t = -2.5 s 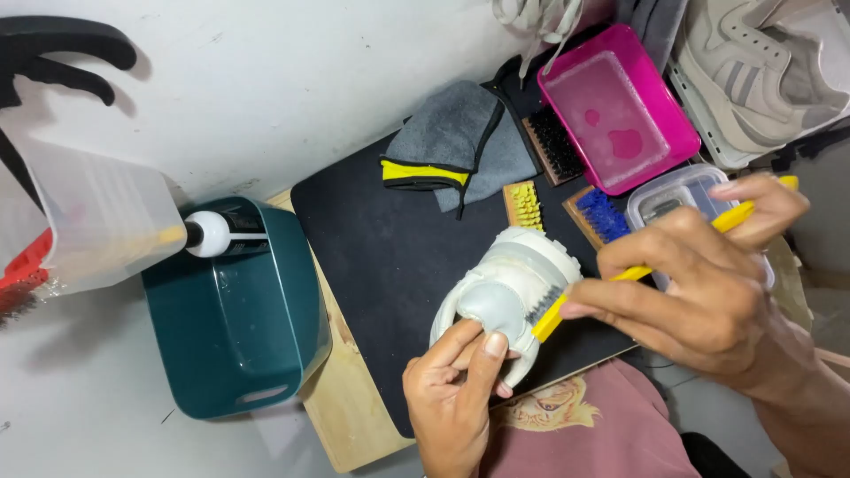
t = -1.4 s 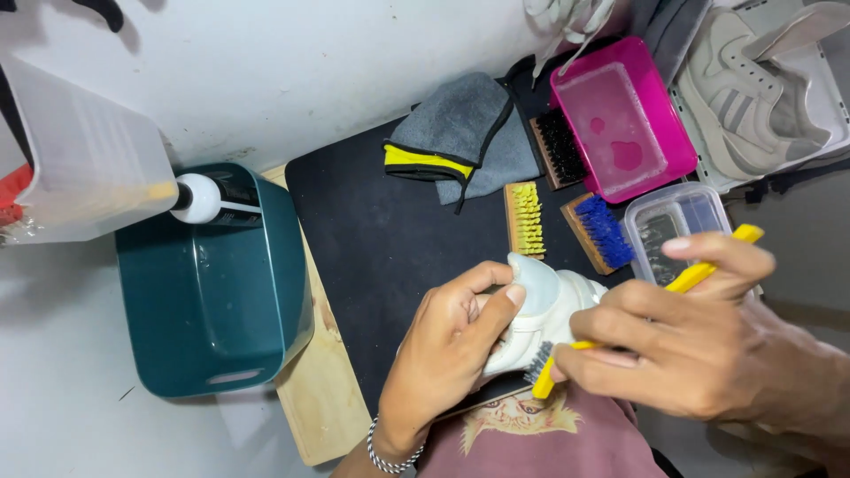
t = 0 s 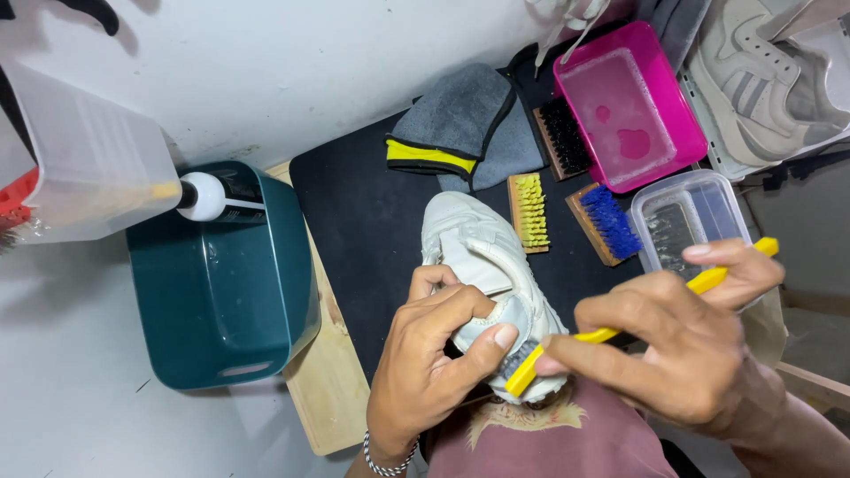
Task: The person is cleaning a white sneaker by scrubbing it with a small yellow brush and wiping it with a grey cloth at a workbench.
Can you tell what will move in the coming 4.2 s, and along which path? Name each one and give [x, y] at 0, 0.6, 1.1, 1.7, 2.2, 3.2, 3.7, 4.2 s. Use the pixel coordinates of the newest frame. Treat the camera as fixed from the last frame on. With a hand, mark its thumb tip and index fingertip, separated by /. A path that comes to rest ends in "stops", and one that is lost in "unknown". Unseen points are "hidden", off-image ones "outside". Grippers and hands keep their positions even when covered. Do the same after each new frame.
white sneaker with grey stripes: [491, 285] [514, 278] [520, 279] [515, 281] [514, 280] [513, 288] [512, 281] [511, 277]
small yellow long-handled brush: [637, 313] [708, 294] [697, 299] [666, 300] [671, 315] [663, 287] [669, 354] [658, 342]
left hand: [508, 328]/[486, 339] [547, 297]/[528, 314] [548, 298]/[527, 323] [539, 303]/[521, 326] [546, 302]/[533, 320] [539, 310]/[520, 328] [561, 308]/[533, 330] [562, 318]/[536, 337]
right hand: [536, 352]/[549, 348] [591, 318]/[601, 305] [572, 327]/[593, 318] [575, 345]/[594, 326] [563, 343]/[579, 340] [584, 323]/[601, 315] [555, 358]/[587, 375] [569, 355]/[600, 370]

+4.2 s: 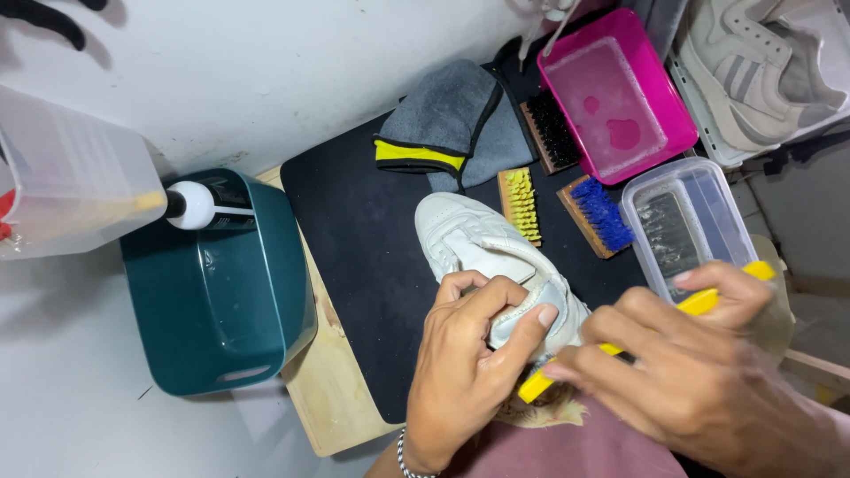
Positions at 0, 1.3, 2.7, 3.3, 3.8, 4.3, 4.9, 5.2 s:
white sneaker with grey stripes: [497, 270] [435, 317] [437, 321] [447, 336] [435, 350] [443, 351] [445, 345] [448, 345]
small yellow long-handled brush: [644, 332] [502, 345] [582, 294] [743, 267] [685, 264] [547, 325] [521, 343] [526, 348]
left hand: [548, 309]/[523, 329] [409, 393]/[403, 399] [391, 392]/[388, 392] [381, 386]/[383, 385] [399, 389]/[407, 397] [419, 379]/[422, 390] [421, 372]/[426, 387] [424, 373]/[428, 387]
right hand: [556, 346]/[587, 361] [461, 393]/[473, 384] [549, 301]/[567, 297] [729, 260]/[724, 255] [663, 272]/[664, 275] [461, 387]/[477, 357] [450, 412]/[455, 386] [460, 414]/[466, 391]

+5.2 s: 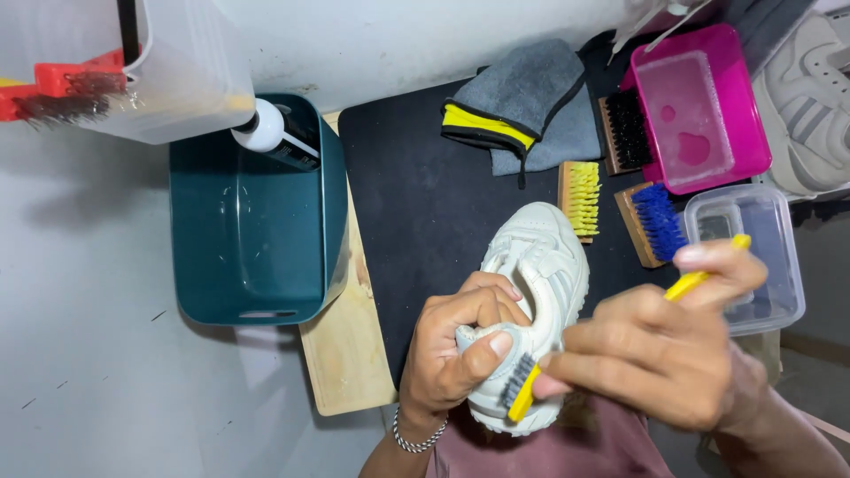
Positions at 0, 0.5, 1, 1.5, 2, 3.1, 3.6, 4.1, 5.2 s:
white sneaker with grey stripes: [529, 312] [521, 306] [521, 307] [534, 301] [539, 301] [506, 277] [489, 285] [484, 286] [520, 274]
small yellow long-handled brush: [624, 323] [603, 294] [590, 295] [630, 299] [631, 279] [588, 327] [572, 280] [564, 282] [625, 343]
left hand: [508, 334]/[494, 353] [502, 349]/[483, 360] [504, 350]/[477, 360] [514, 326]/[490, 346] [520, 327]/[501, 345] [486, 339]/[470, 349] [451, 356]/[434, 363] [439, 356]/[421, 362] [507, 334]/[490, 362]
right hand: [545, 379]/[546, 359] [524, 356]/[543, 342] [533, 358]/[545, 339] [552, 345]/[562, 324] [561, 317]/[572, 304] [528, 356]/[541, 352] [514, 315]/[527, 312] [513, 304]/[520, 311] [540, 364]/[565, 361]

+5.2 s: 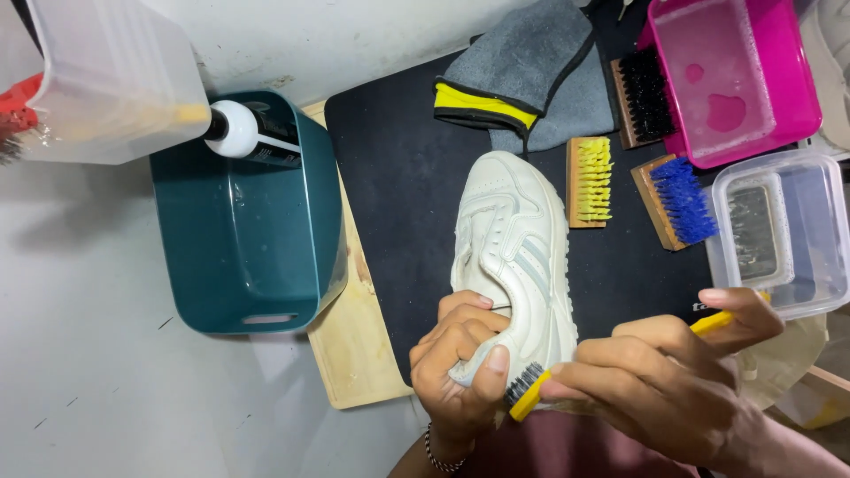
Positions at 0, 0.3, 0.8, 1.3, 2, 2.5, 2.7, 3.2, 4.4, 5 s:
white sneaker with grey stripes: [515, 276] [521, 276] [522, 278] [527, 281] [520, 279] [507, 283] [497, 285] [494, 282] [490, 280] [501, 330]
small yellow long-handled brush: [635, 352] [639, 341] [648, 321] [660, 285] [635, 317] [609, 299] [607, 292] [575, 313] [563, 333] [686, 265]
left hand: [501, 345]/[485, 373] [515, 338]/[490, 371] [522, 338]/[496, 368] [522, 341]/[495, 368] [514, 340]/[493, 365] [473, 354]/[463, 370] [455, 358]/[445, 369] [452, 364]/[438, 372] [448, 356]/[442, 367] [504, 365]/[469, 387]
right hand: [539, 374]/[567, 371] [542, 371]/[571, 358] [545, 366]/[567, 344] [571, 318]/[587, 307] [552, 346]/[565, 339] [547, 320]/[552, 323] [557, 318]/[564, 316] [521, 342]/[530, 340] [507, 363]/[522, 363] [613, 276]/[633, 290]

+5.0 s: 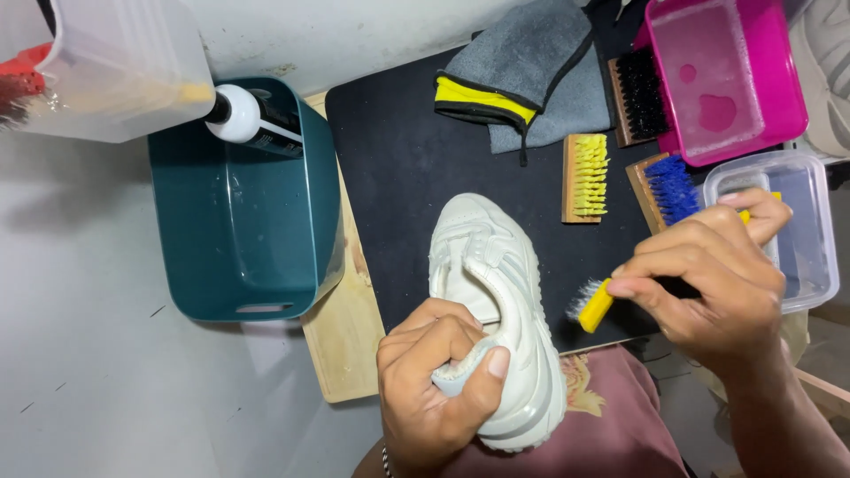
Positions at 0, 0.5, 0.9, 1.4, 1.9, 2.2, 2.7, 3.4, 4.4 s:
white sneaker with grey stripes: [499, 319] [516, 347] [523, 326] [532, 271] [513, 246] [505, 243] [513, 245] [507, 249] [467, 285]
small yellow long-handled brush: [677, 259] [692, 323] [698, 281] [687, 218] [696, 192] [681, 205] [635, 241] [677, 194] [609, 270]
left hand: [502, 352]/[467, 375] [510, 364]/[511, 331] [535, 307]/[528, 295] [568, 227]/[561, 200] [549, 163]/[577, 177] [537, 165]/[563, 182] [557, 191]/[582, 158] [555, 191]/[585, 165] [463, 245]/[478, 198]
right hand: [607, 270]/[626, 284] [681, 334]/[684, 321] [620, 293]/[630, 296] [677, 188]/[682, 198] [690, 179]/[690, 192] [681, 192]/[682, 201] [577, 246]/[592, 238] [614, 216]/[629, 196] [606, 270]/[600, 268]

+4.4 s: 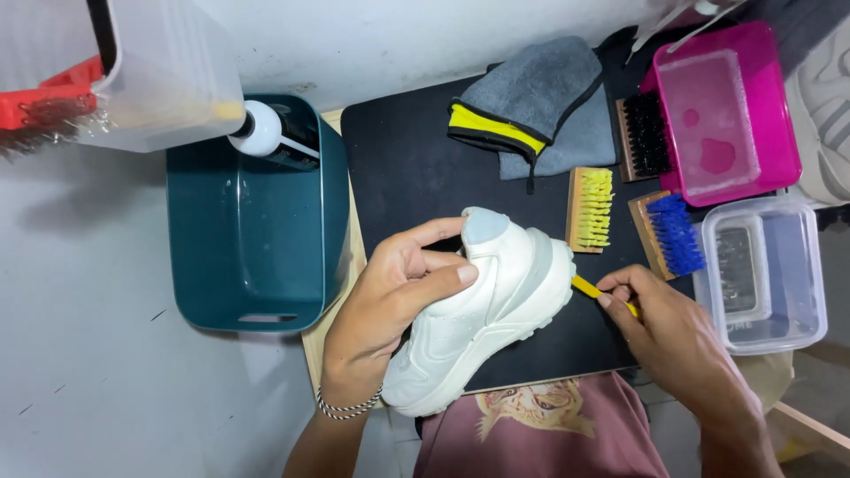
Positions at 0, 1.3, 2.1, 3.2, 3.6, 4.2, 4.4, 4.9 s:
white sneaker with grey stripes: [478, 308] [471, 310] [449, 345] [465, 313] [481, 289] [507, 335] [483, 368] [464, 251]
small yellow long-handled brush: [614, 300] [624, 321] stops
grey and yellow cloth with black trim: [526, 98] [526, 98] [524, 114] [525, 311] [705, 277] [518, 243] [521, 258] [481, 351]
left hand: [478, 270]/[491, 223] [456, 270]/[451, 222] [423, 295]/[425, 298] [459, 255]/[464, 270] [428, 291]/[438, 284] [473, 280]/[471, 294] [479, 241]/[485, 221] [414, 200]/[429, 209]
right hand: [609, 298]/[602, 296] [570, 248]/[612, 192] [526, 119]/[528, 92] [548, 375]/[509, 342] [758, 299]/[757, 298] [572, 257]/[558, 263] [583, 287]/[518, 267] [524, 358]/[488, 383]

